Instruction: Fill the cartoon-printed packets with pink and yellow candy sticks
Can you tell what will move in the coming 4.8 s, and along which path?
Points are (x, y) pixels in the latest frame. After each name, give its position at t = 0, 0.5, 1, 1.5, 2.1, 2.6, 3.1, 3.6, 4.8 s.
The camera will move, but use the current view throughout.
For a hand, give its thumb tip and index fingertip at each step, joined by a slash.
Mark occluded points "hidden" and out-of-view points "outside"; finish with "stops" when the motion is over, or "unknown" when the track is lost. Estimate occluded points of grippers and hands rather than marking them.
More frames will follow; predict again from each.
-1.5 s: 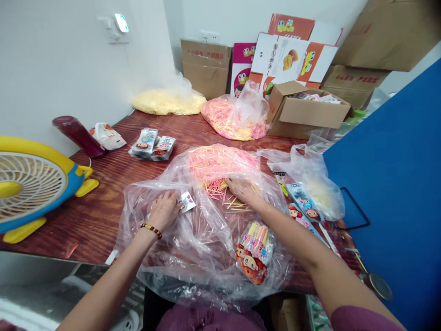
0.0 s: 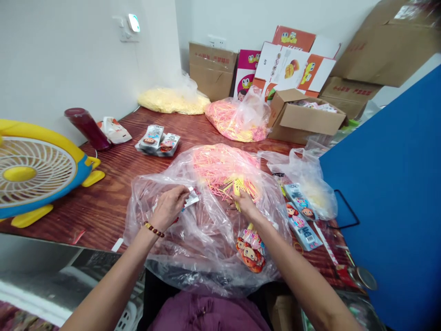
cartoon-printed packet: (181, 201) (185, 220) (193, 223) (192, 225) (205, 223) (207, 220) (211, 220) (212, 221) (217, 204)
bunch of yellow candy sticks: (238, 189) (231, 201) (231, 197) (233, 197) (242, 186) (227, 193) (250, 182) (248, 179) (225, 195)
left hand: (187, 194)/(189, 197) (197, 196)/(198, 198) (207, 199)/(204, 203) (208, 202)/(203, 205) (218, 201)/(212, 209) (222, 202)/(214, 209) (222, 203)/(218, 212) (224, 200)/(222, 210) (219, 190)/(222, 193)
right hand: (230, 194)/(232, 195) (225, 204)/(224, 204) (227, 200)/(228, 200) (228, 194)/(227, 195) (240, 180)/(240, 178) (227, 197)/(226, 200) (250, 174)/(248, 175) (251, 172)/(248, 173) (251, 166)/(244, 166)

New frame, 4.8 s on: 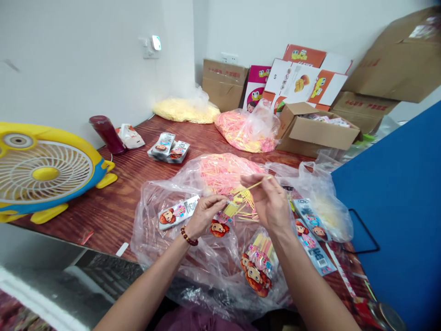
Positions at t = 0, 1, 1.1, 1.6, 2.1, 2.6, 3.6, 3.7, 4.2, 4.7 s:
cartoon-printed packet: (224, 217) (229, 217) (228, 220) (240, 229) (267, 243) (270, 265) (266, 266) stops
bunch of yellow candy sticks: (232, 207) (232, 207) (233, 206) (243, 217) (270, 231) (272, 252) stops
left hand: (226, 202)/(229, 205) (229, 202)/(232, 201) (235, 211)/(235, 209) (244, 223)/(239, 223) (257, 241)/(255, 238) (255, 263)/(259, 252) (204, 213)/(203, 208) (203, 212)/(202, 206) (195, 210)/(194, 203) (192, 207)/(188, 201)
right hand: (261, 181)/(253, 180) (243, 199)/(245, 205) (245, 199)/(248, 206) (245, 212)/(248, 214) (268, 225)/(279, 236) (277, 234)/(278, 233) (249, 196)/(250, 196) (250, 195)/(250, 196) (250, 199)/(247, 200) (239, 205)/(241, 206)

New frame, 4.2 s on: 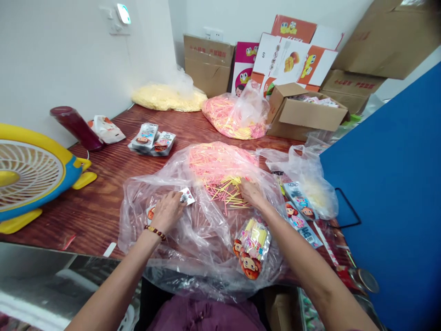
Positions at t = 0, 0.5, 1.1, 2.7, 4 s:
cartoon-printed packet: (174, 203) (174, 203) (174, 203) (180, 201) (203, 226)
bunch of yellow candy sticks: (236, 183) (236, 191) (230, 200) (232, 204) (241, 201)
left hand: (184, 202)/(183, 196) (181, 200)/(177, 194) (182, 200)/(180, 191) (184, 192)/(186, 190) (218, 207)/(215, 210)
right hand: (241, 187)/(238, 187) (230, 194)/(232, 195) (225, 202)/(226, 203) (226, 205)/(224, 208) (241, 191)/(238, 193)

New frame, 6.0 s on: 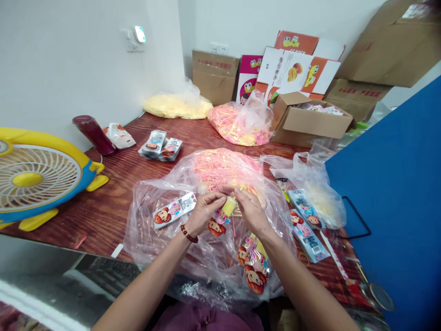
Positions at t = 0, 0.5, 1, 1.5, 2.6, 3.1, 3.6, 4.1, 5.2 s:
cartoon-printed packet: (221, 217) (217, 203) (215, 207) (221, 214) (218, 213) (219, 213) (221, 214) stops
bunch of yellow candy sticks: (228, 207) (221, 197) (220, 197) (223, 199) (220, 198) (224, 202) (226, 205) stops
left hand: (227, 199)/(229, 202) (216, 193)/(219, 196) (218, 191)/(221, 192) (226, 207)/(227, 203) (227, 209)/(225, 203) (227, 214)/(227, 208) (228, 215)/(226, 215) (228, 215)/(227, 214) (233, 210)/(228, 211)
right hand: (236, 188)/(224, 189) (268, 170)/(256, 171) (228, 196)/(229, 205) (231, 193)/(234, 201) (223, 203)/(229, 206) (231, 187)/(237, 197) (230, 193)/(244, 199) (230, 199)/(237, 204) (231, 203)/(232, 206)

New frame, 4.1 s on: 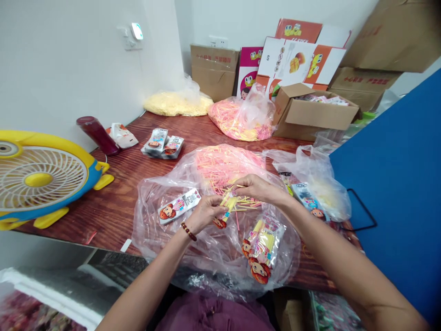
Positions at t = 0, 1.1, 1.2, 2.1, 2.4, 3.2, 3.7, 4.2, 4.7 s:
cartoon-printed packet: (225, 210) (227, 210) (230, 213) (266, 252) (265, 250) hidden hidden hidden hidden
stack of filled cartoon packets: (263, 251) (263, 251) (263, 251) (267, 255) (266, 252) (268, 247) (266, 248) (266, 239) (265, 234)
bunch of yellow candy sticks: (229, 200) (231, 200) (235, 202) (269, 239) (269, 237) hidden hidden hidden hidden
left hand: (231, 210)/(230, 209) (236, 205)/(232, 206) (239, 207)/(234, 209) (265, 254)/(264, 227) (264, 255)/(262, 225) (264, 261)/(258, 220) (260, 259)/(259, 230) (270, 252)/(262, 221) (270, 247)/(258, 214)
right hand: (233, 194)/(240, 199) (234, 198)/(235, 201) (240, 198)/(244, 202) (249, 199)/(249, 203) (254, 195)/(249, 192) (278, 229)/(272, 226) (264, 264)/(267, 235) (263, 250)/(268, 228) (259, 244)/(263, 223)

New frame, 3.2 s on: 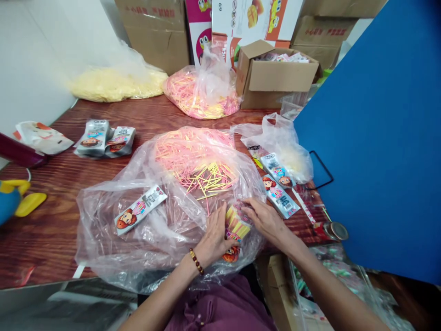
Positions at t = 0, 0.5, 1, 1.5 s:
stack of filled cartoon packets: (236, 230) (233, 232) (232, 223) (228, 221)
left hand: (237, 242)/(227, 203) (230, 242)/(228, 214) (237, 235)/(229, 205) (234, 233)/(221, 199)
right hand: (244, 209)/(240, 206) (234, 247)/(236, 217) (234, 233)/(235, 210) (228, 228)/(230, 206)

